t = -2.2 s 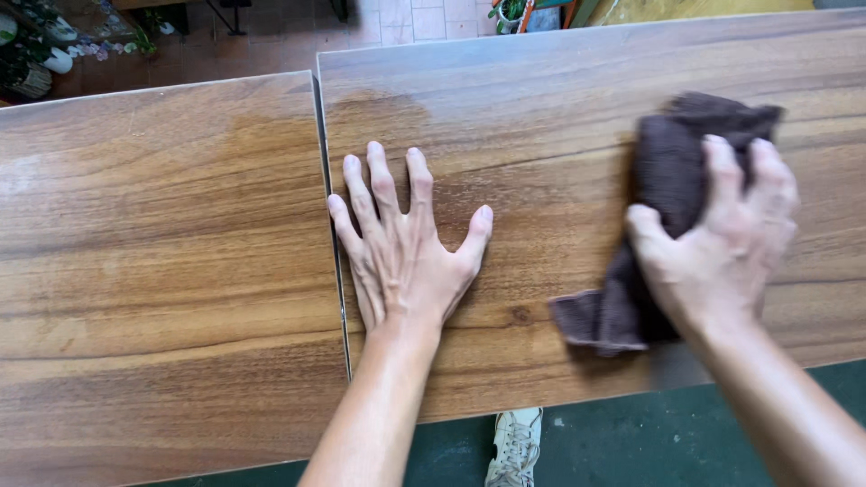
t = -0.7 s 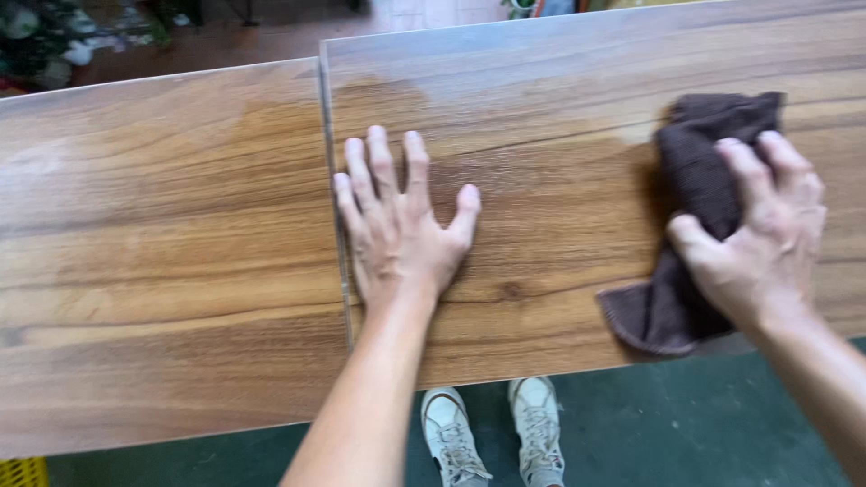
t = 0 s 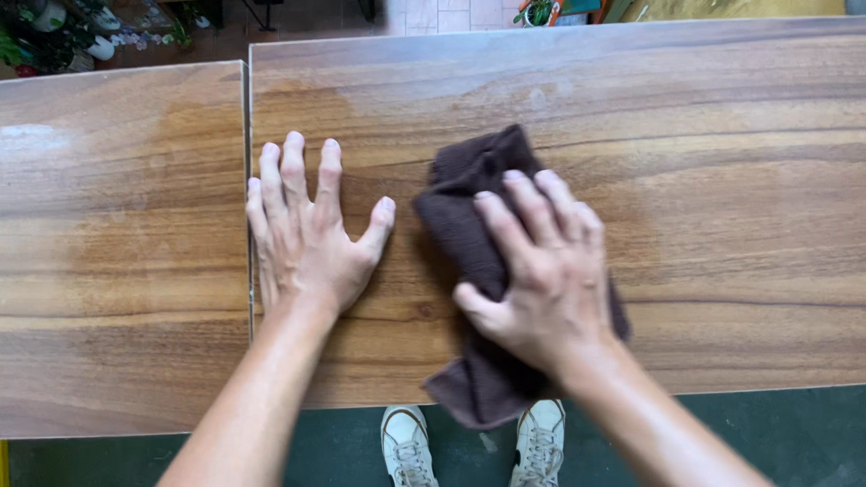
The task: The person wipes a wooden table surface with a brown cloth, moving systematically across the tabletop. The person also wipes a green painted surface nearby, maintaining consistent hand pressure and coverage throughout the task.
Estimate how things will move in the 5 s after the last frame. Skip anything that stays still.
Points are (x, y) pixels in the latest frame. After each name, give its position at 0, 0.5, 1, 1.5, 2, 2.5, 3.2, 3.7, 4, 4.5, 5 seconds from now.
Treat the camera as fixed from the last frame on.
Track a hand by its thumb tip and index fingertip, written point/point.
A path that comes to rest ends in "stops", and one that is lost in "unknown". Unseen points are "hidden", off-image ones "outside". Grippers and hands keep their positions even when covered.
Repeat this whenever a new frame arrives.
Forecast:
dark brown cloth: (511, 275) (654, 212) (541, 246) (561, 236) (584, 228) (570, 260) (589, 244) (792, 229) (586, 232) (846, 233) (633, 308)
left hand: (385, 210)/(329, 145) (389, 210)/(332, 148) (496, 199)/(459, 228) (536, 212)/(484, 253) (550, 185)/(559, 180) (570, 206)/(559, 209) (472, 216)/(449, 194) (501, 225)/(433, 156) (487, 231)/(439, 155) (491, 228)/(430, 159) (494, 215)/(434, 149)
right hand: (466, 283)/(487, 193) (586, 194)/(669, 133) (548, 188)/(602, 170) (544, 176)/(554, 162) (578, 178)/(570, 178) (550, 180)/(529, 168) (502, 243)/(553, 172) (720, 197)/(799, 153) (515, 242)/(560, 172) (792, 215)/(865, 153) (566, 350)/(595, 257)

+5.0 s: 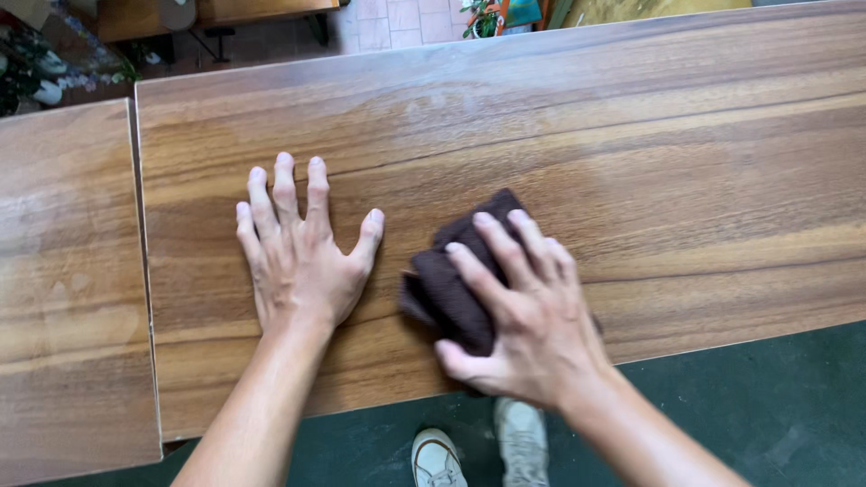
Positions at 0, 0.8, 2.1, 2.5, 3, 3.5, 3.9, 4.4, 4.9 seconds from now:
dark brown cloth: (498, 291) (599, 211) outside (661, 222) outside (711, 179) outside (706, 193) outside
left hand: (377, 218)/(314, 162) (489, 211)/(434, 162) (567, 222)/(504, 166) (561, 228)/(508, 168) (562, 224)/(500, 168) (569, 228)/(510, 169) (568, 232)/(508, 173) (594, 200)/(549, 146) (627, 185)/(570, 138)
right hand: (447, 337)/(456, 247) (551, 238)/(564, 162) (826, 209)/outside (611, 245)/(639, 169) (852, 194)/outside (658, 210)/(682, 131) (840, 121)/outside (653, 230)/(673, 147) (810, 123)/(860, 72)

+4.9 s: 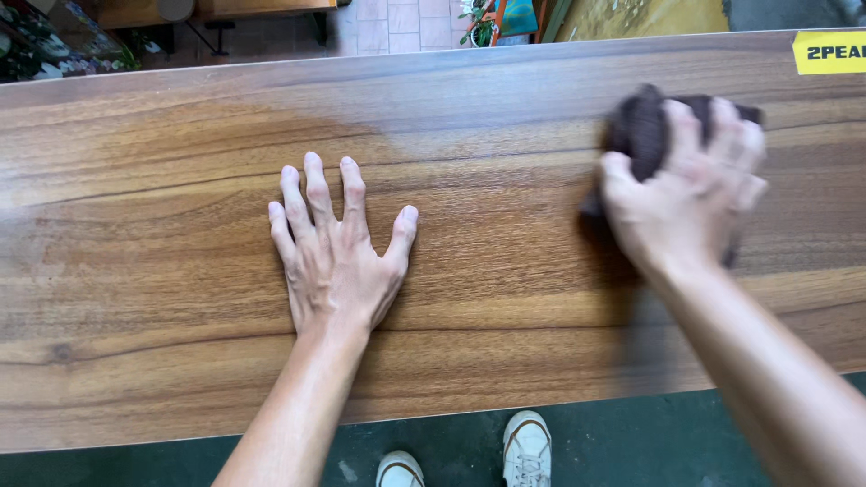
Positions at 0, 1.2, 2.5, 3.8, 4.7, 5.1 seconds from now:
dark brown cloth: (673, 179) (580, 224) (660, 210) (843, 155) outside (758, 211)
left hand: (409, 216)/(350, 163) (495, 230)/(439, 161) (516, 215)/(458, 166) (652, 185)/(594, 118) (653, 184)/(602, 120) (645, 184)/(601, 121)
right hand: (607, 162)/(661, 110) (521, 242)/(553, 168) (617, 230)/(652, 168) (755, 162)/(825, 91) (840, 171)/outside (708, 225)/(750, 159)

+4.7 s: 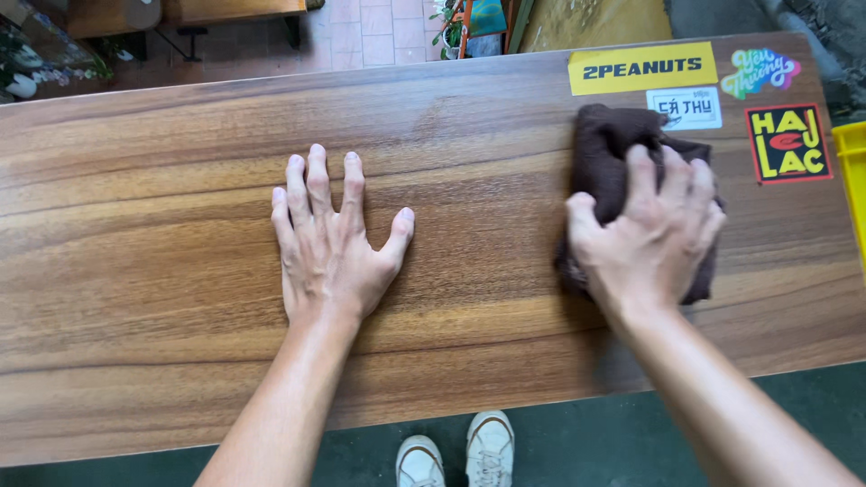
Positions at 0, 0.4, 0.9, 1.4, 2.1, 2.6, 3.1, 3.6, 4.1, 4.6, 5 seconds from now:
dark brown cloth: (637, 206) (492, 245) (670, 250) (619, 282) (506, 205) (703, 192) (517, 304) (732, 154) (743, 160) (748, 272) (767, 233)
left hand: (411, 217)/(354, 156) (402, 218)/(350, 158) (407, 220)/(350, 160) (411, 217)/(356, 158) (403, 214)/(354, 159) (411, 199)/(355, 164) (443, 190)/(386, 158) (620, 223)/(556, 159) (620, 211)/(559, 148) (611, 200)/(562, 145) (619, 207)/(565, 151)
right hand: (581, 201)/(633, 151) (450, 259)/(480, 194) (603, 238)/(662, 196) (567, 294)/(599, 229) (455, 227)/(481, 153) (639, 194)/(695, 144) (466, 342)/(480, 261) (672, 168)/(713, 109) (687, 183)/(713, 114) (693, 292)/(717, 227) (709, 237)/(751, 176)

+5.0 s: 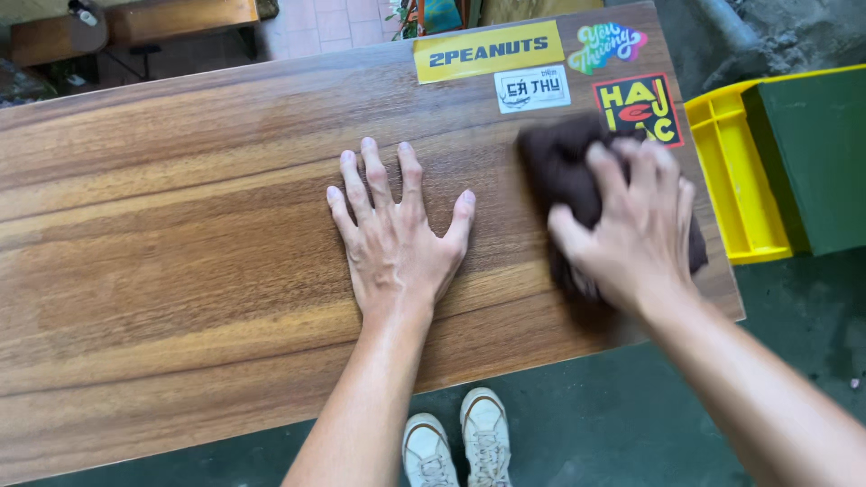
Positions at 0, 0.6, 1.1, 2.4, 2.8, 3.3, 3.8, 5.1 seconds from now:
dark brown cloth: (610, 212) (493, 293) (622, 123) (670, 111) (664, 261) (691, 216) (642, 159) (651, 129)
left hand: (468, 198)/(406, 145) (439, 138)/(399, 142) (495, 184)/(437, 136) (554, 185)/(499, 135) (550, 159)/(477, 101) (557, 170)/(487, 118) (535, 172)/(496, 128) (522, 175)/(458, 120)
right hand: (560, 220)/(591, 156) (442, 327)/(451, 255) (556, 132)/(598, 76) (614, 123)/(655, 65) (596, 269)/(643, 213) (630, 229)/(666, 170) (584, 187)/(609, 118) (597, 164)/(616, 94)

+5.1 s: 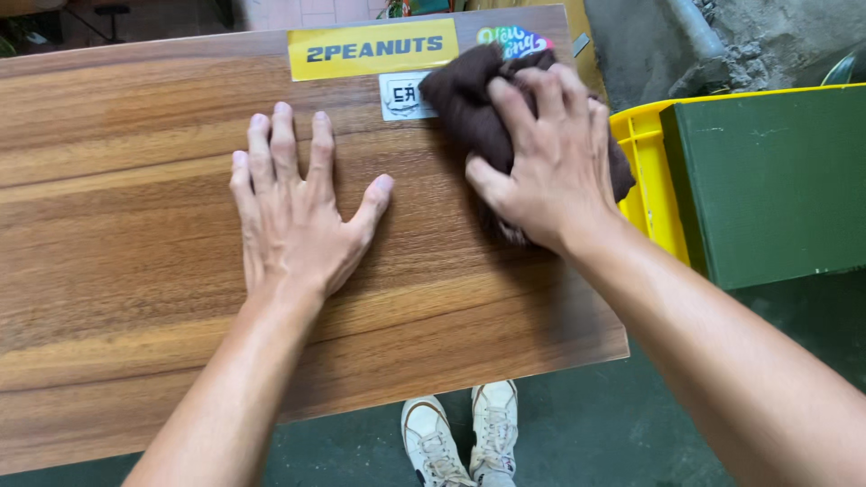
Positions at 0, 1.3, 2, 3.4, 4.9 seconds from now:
dark brown cloth: (525, 139) (549, 258) (729, 274) (825, 198) outside
left hand: (385, 181)/(321, 114) (426, 137)/(374, 144) (660, 99)/(572, 84) outside/(768, 89) (839, 162)/(806, 108)
right hand: (470, 174)/(490, 97) (494, 291)/(511, 221) (684, 292)/(696, 234) (761, 210)/(787, 151) outside

